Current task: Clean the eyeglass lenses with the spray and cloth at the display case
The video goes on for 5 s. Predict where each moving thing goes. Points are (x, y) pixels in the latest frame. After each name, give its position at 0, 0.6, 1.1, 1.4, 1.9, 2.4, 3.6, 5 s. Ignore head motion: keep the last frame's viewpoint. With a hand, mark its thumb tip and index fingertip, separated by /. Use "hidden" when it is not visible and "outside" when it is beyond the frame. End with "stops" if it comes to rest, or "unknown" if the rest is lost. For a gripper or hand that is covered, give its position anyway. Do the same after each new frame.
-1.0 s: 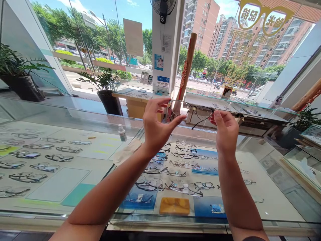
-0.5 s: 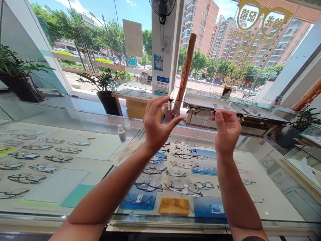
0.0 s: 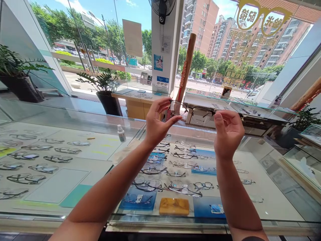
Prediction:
black-framed eyeglasses: (193, 111) (193, 111) (193, 111) (190, 118) (188, 121) (190, 125) (189, 114) (185, 175)
thin gold-framed eyeglasses: (185, 165) (185, 165) (185, 165) (185, 165) (185, 165) (185, 165) (185, 165) (194, 165)
left hand: (182, 118)/(171, 100) (187, 122)/(172, 103) (185, 120)/(173, 101) (187, 124)/(182, 107) (188, 130)/(188, 111) (188, 132)/(185, 108) (193, 125)/(190, 128) (188, 169)/(186, 171)
right hand: (216, 114)/(218, 115) (219, 113)/(216, 112) (218, 114)/(215, 113) (204, 120)/(201, 120) (197, 126)/(195, 128) (194, 127)/(193, 128) (190, 122)/(188, 121) (211, 138)/(210, 143)

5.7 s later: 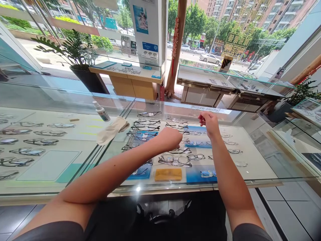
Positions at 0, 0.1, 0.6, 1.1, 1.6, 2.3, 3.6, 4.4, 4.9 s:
thin gold-framed eyeglasses: (184, 141) (183, 139) (182, 130) (168, 90) (155, 75) (165, 85) (157, 76) (155, 83) (164, 75)
left hand: (177, 145)/(175, 145) (177, 141)/(176, 141) (174, 133)/(174, 136) (170, 95)/(167, 98) (164, 86)/(163, 89) (171, 95)/(169, 97) (155, 85)/(151, 89) (148, 72)/(143, 80) (157, 89)/(153, 94)
right hand: (201, 112)/(200, 119) (201, 111)/(200, 118) (199, 131)/(202, 118) (185, 107)/(194, 97) (169, 90)/(171, 92) (178, 96)/(179, 101) (169, 94)/(163, 87) (173, 99)/(175, 98) (194, 84)/(195, 74)

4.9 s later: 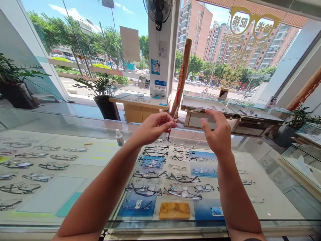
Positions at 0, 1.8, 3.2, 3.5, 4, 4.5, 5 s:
thin gold-framed eyeglasses: (188, 119) (196, 123) (178, 147) (184, 142) (187, 139) stops
small spray bottle: (119, 139) (119, 135) (159, 147) (161, 149) (140, 132) (119, 134) (118, 135)
left hand: (177, 124)/(173, 126) (127, 134)/(124, 133) (163, 137)/(162, 153) (167, 140)/(163, 156) (142, 124)/(144, 134) (125, 139)/(122, 136) (125, 140)/(121, 136)
right hand: (204, 119)/(203, 112) (192, 128)/(189, 128) (176, 148)/(171, 152) (182, 143)/(177, 146) (186, 140)/(181, 143) stops

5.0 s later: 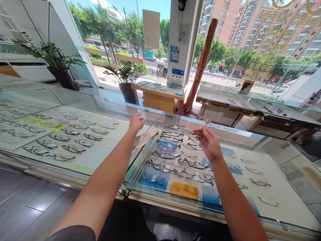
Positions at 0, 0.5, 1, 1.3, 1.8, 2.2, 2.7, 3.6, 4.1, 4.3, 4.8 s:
thin gold-framed eyeglasses: (205, 128) (205, 128) (205, 128) (204, 128) (204, 129) (200, 127) (212, 106) (198, 114) (197, 115) (199, 115) (201, 116)
beige cleaning cloth: (147, 137) (147, 137) (146, 136) (146, 136) (147, 136) (157, 121) (199, 111) (199, 103) (201, 103) (201, 110) (200, 107)
left hand: (145, 122)/(142, 118) (155, 125)/(149, 125) (152, 138)/(149, 134) (152, 134)/(147, 134) (153, 125)/(150, 128) (154, 104)/(155, 108) (190, 97)/(186, 103) (195, 103)/(190, 108) (198, 106)/(188, 103) (200, 108)/(196, 109) (203, 113)/(201, 108)
right hand: (203, 129)/(197, 131) (203, 129)/(197, 131) (202, 130)/(196, 131) (202, 130)/(197, 131) (202, 130)/(196, 132) (198, 126)/(193, 129) (208, 105)/(203, 110) (198, 113)/(193, 117) (196, 116)/(192, 122) (199, 117)/(194, 122) (200, 118)/(195, 121)

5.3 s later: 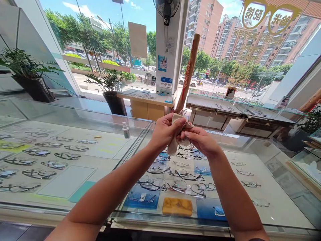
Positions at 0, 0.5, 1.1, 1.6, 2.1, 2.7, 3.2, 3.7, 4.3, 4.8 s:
thin gold-framed eyeglasses: (187, 131) (188, 131) (188, 130) (185, 131) (186, 128) (182, 129) (190, 119) (194, 117) stops
beige cleaning cloth: (179, 131) (183, 129) (182, 127) (179, 127) (178, 127) (177, 128) (179, 125) (180, 127) (183, 137) (181, 137)
left hand: (187, 119)/(186, 124) (187, 126)/(189, 117) (188, 127)/(188, 120) (189, 123)/(183, 123) (184, 117)/(184, 119) (181, 113)/(180, 122) (181, 114)/(185, 120) (179, 113)/(185, 115) (189, 122)/(194, 131) (191, 123)/(191, 131)
right hand: (185, 133)/(181, 138) (192, 128)/(188, 132) (190, 129)/(186, 133) (185, 132)/(182, 136) (188, 129)/(184, 133) (183, 130)/(179, 134) (190, 124)/(187, 129) (194, 122)/(191, 126) (196, 120)/(191, 121) (190, 122)/(184, 119)

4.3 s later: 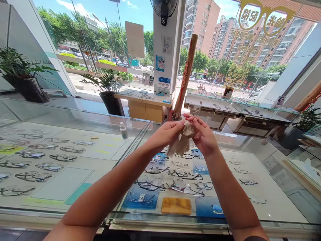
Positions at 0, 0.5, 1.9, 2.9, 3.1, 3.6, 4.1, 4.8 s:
beige cleaning cloth: (182, 137) (179, 136) (181, 129) (183, 131) (182, 131) (184, 134) (182, 133) (181, 134)
left hand: (187, 121)/(192, 131) (189, 122)/(189, 130) (190, 123)/(186, 125) (193, 128)/(191, 127) (189, 122)/(190, 125) (191, 133)/(192, 132) (192, 128)/(189, 129) (190, 128)/(188, 128)
right hand: (194, 119)/(189, 121) (188, 121)/(182, 118) (190, 120)/(186, 119) (191, 120)/(189, 120) (189, 122)/(188, 122) (194, 119)/(191, 121) (191, 121)/(190, 122) (195, 119)/(194, 119)

